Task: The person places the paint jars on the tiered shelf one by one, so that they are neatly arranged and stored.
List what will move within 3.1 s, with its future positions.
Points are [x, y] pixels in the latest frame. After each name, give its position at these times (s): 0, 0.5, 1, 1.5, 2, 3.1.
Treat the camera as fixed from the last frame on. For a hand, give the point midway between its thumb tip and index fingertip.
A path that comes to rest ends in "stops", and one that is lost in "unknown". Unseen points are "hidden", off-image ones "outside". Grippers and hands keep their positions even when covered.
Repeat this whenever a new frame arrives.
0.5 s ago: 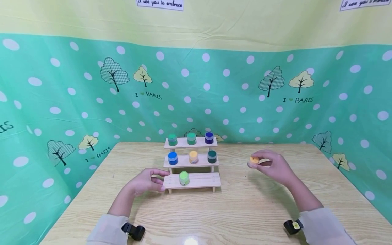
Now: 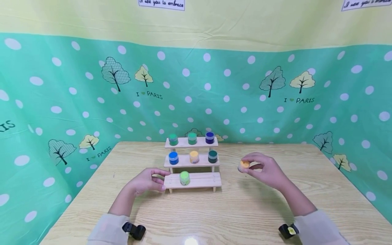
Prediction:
orange paint jar: [244, 166] [232, 169] [220, 173] [211, 176] [207, 178] [206, 177]
right hand: [241, 167] [229, 170] [217, 174] [208, 176] [203, 180] [213, 176]

